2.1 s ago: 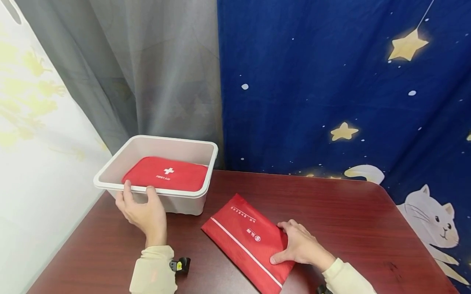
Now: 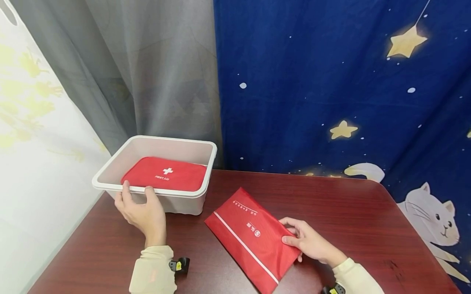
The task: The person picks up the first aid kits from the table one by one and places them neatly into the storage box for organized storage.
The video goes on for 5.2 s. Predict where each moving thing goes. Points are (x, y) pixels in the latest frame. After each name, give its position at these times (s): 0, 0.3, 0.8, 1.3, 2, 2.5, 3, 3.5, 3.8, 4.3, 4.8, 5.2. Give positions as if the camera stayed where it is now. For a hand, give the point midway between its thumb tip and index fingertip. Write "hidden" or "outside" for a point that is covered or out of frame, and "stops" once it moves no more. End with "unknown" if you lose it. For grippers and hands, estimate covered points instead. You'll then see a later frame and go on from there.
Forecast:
red first aid pouch with white stripe: (251, 238) (251, 236) (253, 231) (258, 219) (263, 201) (262, 189) (251, 181) (223, 174) (208, 170) (196, 169) (195, 176) (194, 175)
right hand: (273, 234) (273, 230) (275, 226) (280, 215) (286, 196) (286, 186) (274, 176) (246, 165) (230, 159) (216, 156) (214, 158) (220, 158)

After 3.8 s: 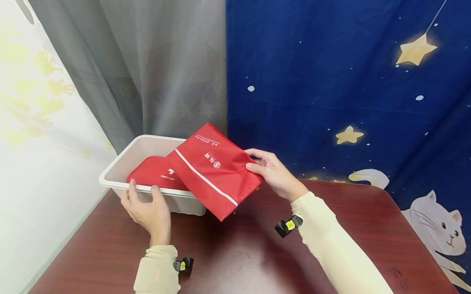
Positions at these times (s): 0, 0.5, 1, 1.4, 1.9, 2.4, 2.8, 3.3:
red first aid pouch with white stripe: (213, 171) (201, 170) (200, 177) (199, 176) (189, 171) (178, 171) (169, 170) (169, 171)
right hand: (237, 161) (223, 158) (221, 160) (227, 160) (225, 159) (209, 163) (200, 167) unknown

